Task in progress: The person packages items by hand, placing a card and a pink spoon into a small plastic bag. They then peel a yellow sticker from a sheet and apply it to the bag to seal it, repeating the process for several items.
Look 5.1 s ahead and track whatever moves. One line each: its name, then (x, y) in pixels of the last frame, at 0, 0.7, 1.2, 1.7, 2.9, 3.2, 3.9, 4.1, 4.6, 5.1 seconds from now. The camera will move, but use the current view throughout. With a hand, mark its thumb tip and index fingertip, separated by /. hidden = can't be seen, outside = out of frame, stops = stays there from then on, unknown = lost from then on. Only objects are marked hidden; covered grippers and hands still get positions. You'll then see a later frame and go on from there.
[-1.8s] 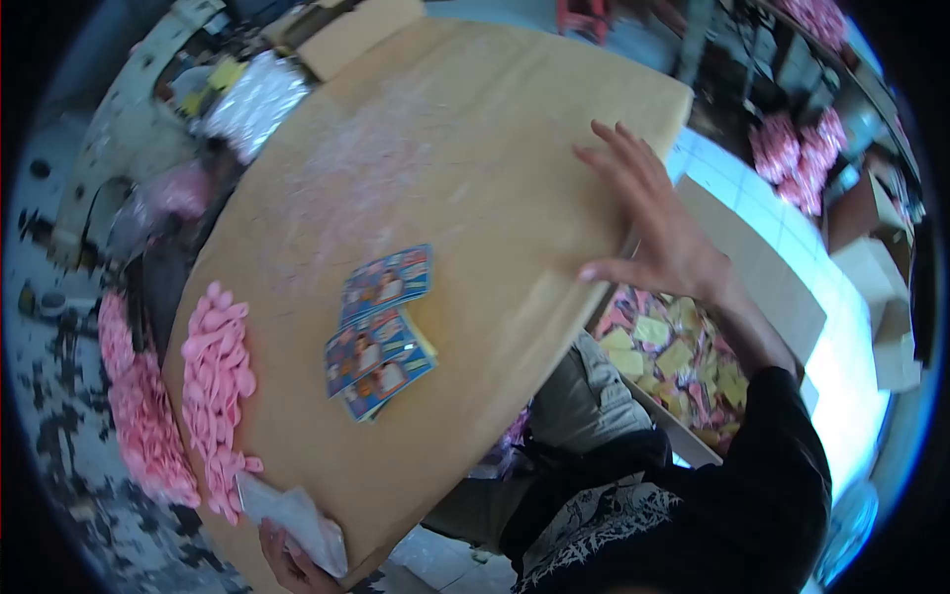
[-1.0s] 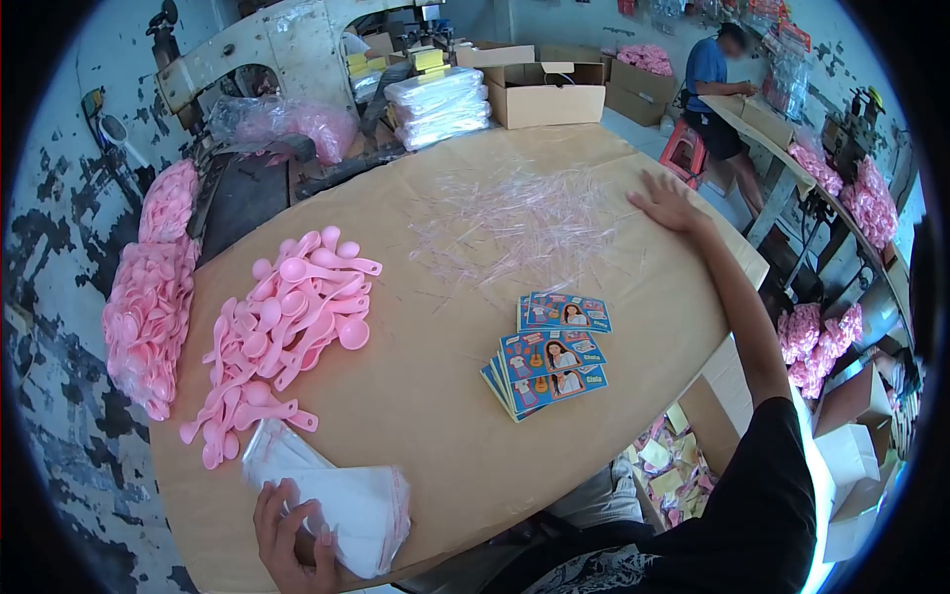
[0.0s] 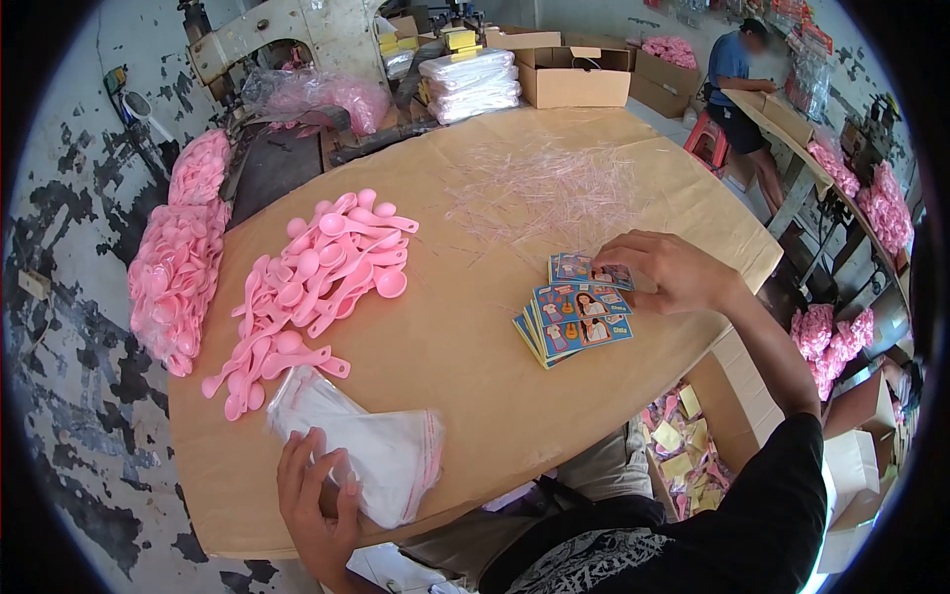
blue picture card with yellow back: (591, 272) (599, 314) (578, 315) (584, 314) (580, 316) (581, 316) (571, 328) (578, 317) (587, 299) (593, 300)
left hand: (351, 485)/(338, 458) (348, 486)/(337, 460) (529, 484)/(522, 447) (606, 391)/(601, 341) (595, 392)/(593, 341) (596, 395)/(593, 342) (606, 367)/(549, 285) (599, 354)/(548, 275) (552, 458)/(520, 404) (368, 491)/(349, 465)
right hand: (631, 298)/(601, 264) (650, 345)/(614, 318) (597, 293)/(587, 285) (573, 299)/(560, 287) (607, 232)/(603, 228) (635, 157)/(625, 143) (598, 363)/(543, 293) (607, 350)/(553, 274) (589, 322)/(546, 252) (376, 435)/(388, 397)

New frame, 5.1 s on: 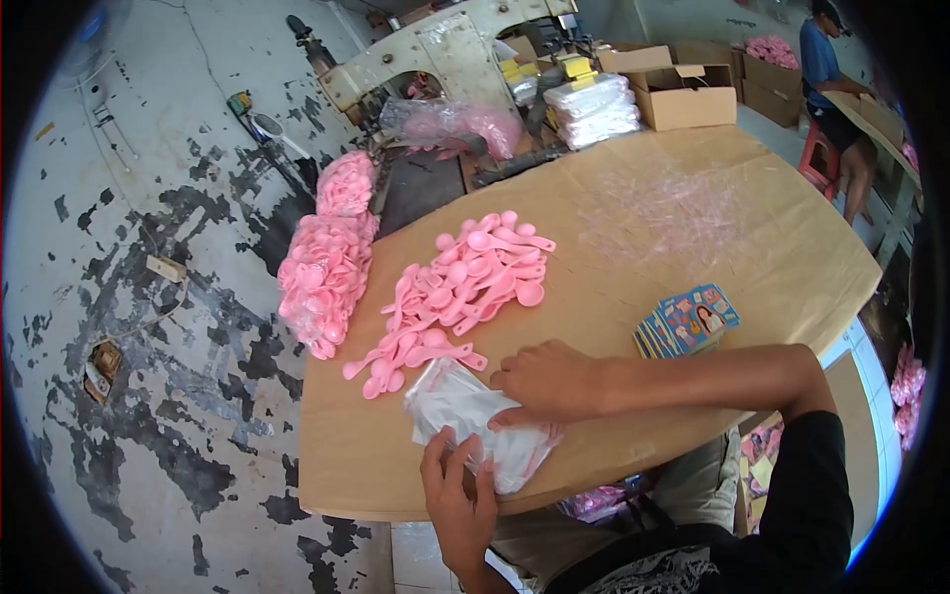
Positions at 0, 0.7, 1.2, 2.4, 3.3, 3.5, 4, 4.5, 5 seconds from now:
blue picture card with yellow back: (698, 315) (698, 315) (698, 315) (687, 312) (602, 339) (631, 324) (570, 325) (495, 266) (480, 261)
small clear plastic bag: (475, 408) (486, 383) (441, 275) (442, 289) (408, 284) (408, 283) (409, 284) (388, 296) (386, 297)
left hand: (481, 464)/(471, 440) (486, 462)/(478, 436) (433, 249)/(465, 236) (463, 271)/(480, 271) (432, 269)/(444, 264) (433, 268)/(450, 264) (434, 269)/(450, 263) (408, 267)/(429, 263) (416, 272)/(431, 264)
right hand: (500, 418)/(515, 388) (512, 355)/(510, 353) (544, 296)/(549, 287) (652, 319)/(642, 303) (620, 385)/(558, 311) (651, 366)/(598, 297) (591, 350)/(532, 300) (496, 262)/(491, 264) (489, 260)/(481, 257)

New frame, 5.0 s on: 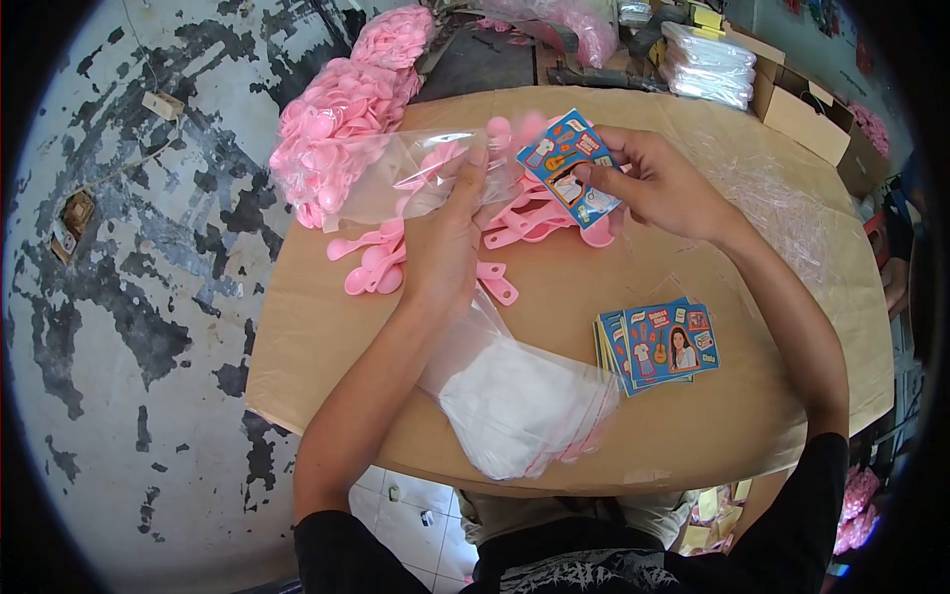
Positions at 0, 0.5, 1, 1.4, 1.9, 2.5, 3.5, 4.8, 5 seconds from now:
blue picture card with yellow back: (572, 168) (564, 199) (539, 183) (532, 180) (520, 194) (435, 177) (427, 170) (599, 260) (640, 293)
small clear plastic bag: (416, 172) (414, 167) (427, 173) (442, 163) (520, 190) (483, 175) (470, 159) (563, 239) (604, 269)
pink plastic spoon: hidden hidden hidden hidden hidden hidden (615, 136) (545, 207) (594, 248)
left hand: (473, 149)/(492, 145) (506, 159)/(519, 152) (496, 143)/(539, 153) (471, 134)/(515, 124) (485, 153)/(501, 109) (483, 159)/(454, 117) (455, 145)/(440, 120) (594, 282)/(606, 209) (586, 232)/(594, 185)
right hand: (582, 172)/(568, 162) (567, 213)/(560, 211) (570, 196)/(560, 196) (564, 196)/(548, 194) (554, 193)/(554, 202) (592, 210)/(588, 195) (619, 152)/(601, 120) (601, 54)/(599, 51) (604, 163)/(584, 121)

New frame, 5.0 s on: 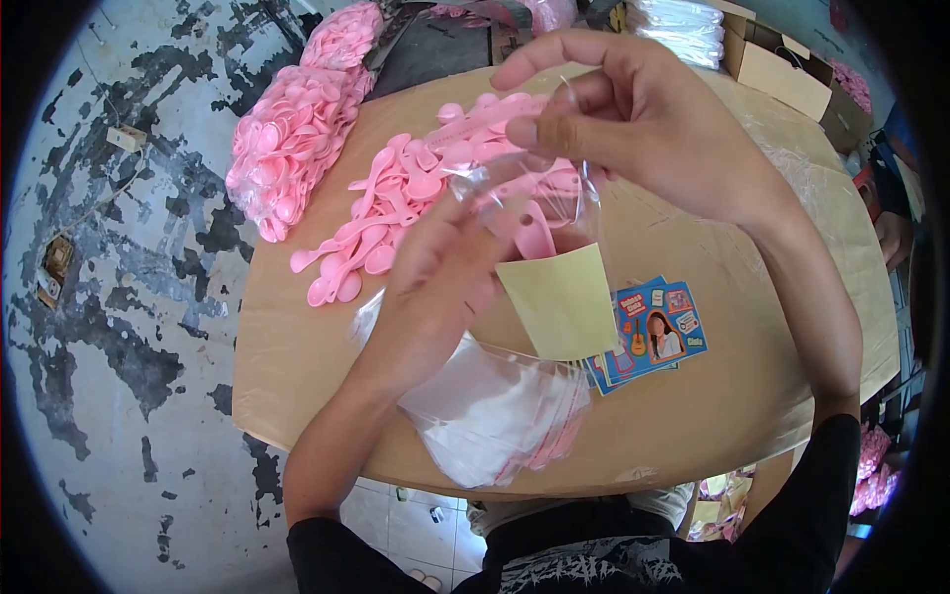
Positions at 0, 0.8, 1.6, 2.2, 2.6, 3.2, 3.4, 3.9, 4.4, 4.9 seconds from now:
blue picture card with yellow back: (560, 303) (519, 373) (511, 269) (509, 278) (514, 275) (500, 262) (509, 256) (507, 287) (604, 274) hidden
small clear plastic bag: (549, 260) (534, 326) (503, 212) (499, 227) (514, 239) (499, 241) (509, 239) (506, 267) (603, 250) hidden
pink plastic spoon: (534, 238) (532, 298) (490, 205) (491, 210) (506, 204) (490, 184) (500, 188) (497, 201) (565, 143) hidden
left hand: (519, 221)/(533, 163) (512, 252)/(529, 192) (432, 152)/(466, 124) (431, 152)/(466, 121) (461, 178)/(491, 150) (447, 183)/(476, 146) (448, 193)/(483, 165) (453, 233)/(465, 213) (477, 247)/(454, 142) (398, 405)/(419, 386)
right hand: (533, 137)/(508, 92) (560, 186)/(555, 162) (642, 65)/(610, 57) (562, 178)/(532, 147) (533, 193)/(511, 184) (556, 174)/(514, 151) (566, 182)/(522, 165) (597, 202)/(547, 216) (643, 223)/(601, 134) (542, 395)/(549, 350)

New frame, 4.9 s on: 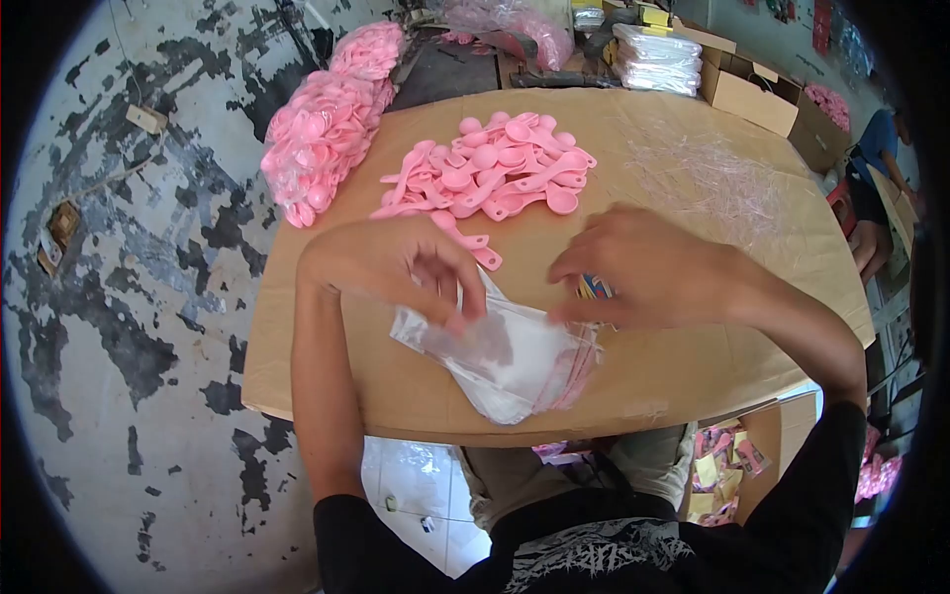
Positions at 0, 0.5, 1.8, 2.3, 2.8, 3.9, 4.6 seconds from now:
small clear plastic bag: (497, 345) (510, 327) (549, 193) (518, 186) (465, 160) (495, 167) (386, 141)
blue picture card with yellow back: (644, 290) (644, 290) (644, 290) (636, 275) (572, 173) (493, 170) (368, 141)
left hand: (460, 322)/(476, 310) (466, 365)/(474, 356) (502, 325)/(524, 317) (511, 162)/(509, 150) (461, 142)/(459, 133) (475, 135)/(481, 104) (379, 112)/(379, 95)
right hand: (573, 313)/(574, 285) (544, 294)/(542, 293) (560, 175)/(544, 186) (637, 271)/(628, 242) (575, 166)/(561, 170) (533, 169)/(521, 184) (482, 225)/(479, 222)

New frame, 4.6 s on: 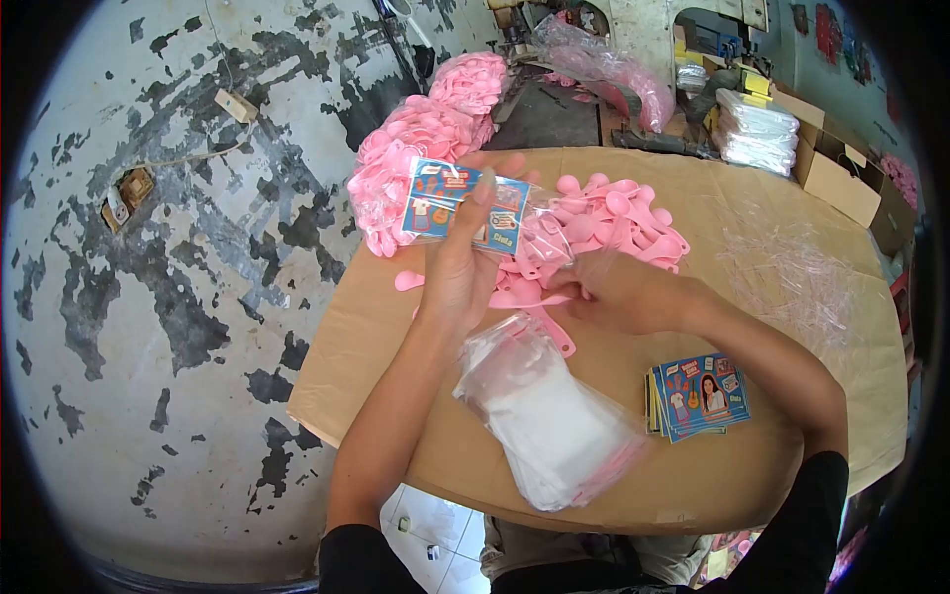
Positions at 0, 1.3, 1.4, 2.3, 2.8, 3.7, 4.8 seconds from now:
small clear plastic bag: (487, 215) (492, 202) (491, 199) (606, 187) (638, 296) (623, 309) (600, 278)
blue picture card with yellow back: (466, 206) (453, 200) (449, 199) (581, 201) (663, 313) (637, 334) (621, 310)
pink plastic spoon: (531, 298) (640, 131) (637, 151) (661, 175) (637, 295) (633, 303) (609, 260)
left hand: (483, 181)/(484, 154) (464, 175)/(445, 160) (455, 171)/(441, 155) (513, 197)/(513, 184) (648, 318)/(642, 253) (602, 258)/(622, 243) (579, 237)/(600, 237)
right hand: (568, 308)/(565, 302) (658, 155)/(645, 151) (662, 173)/(655, 171) (688, 187)/(678, 175) (638, 240)/(643, 232) (614, 247)/(608, 220) (731, 175)/(706, 169)

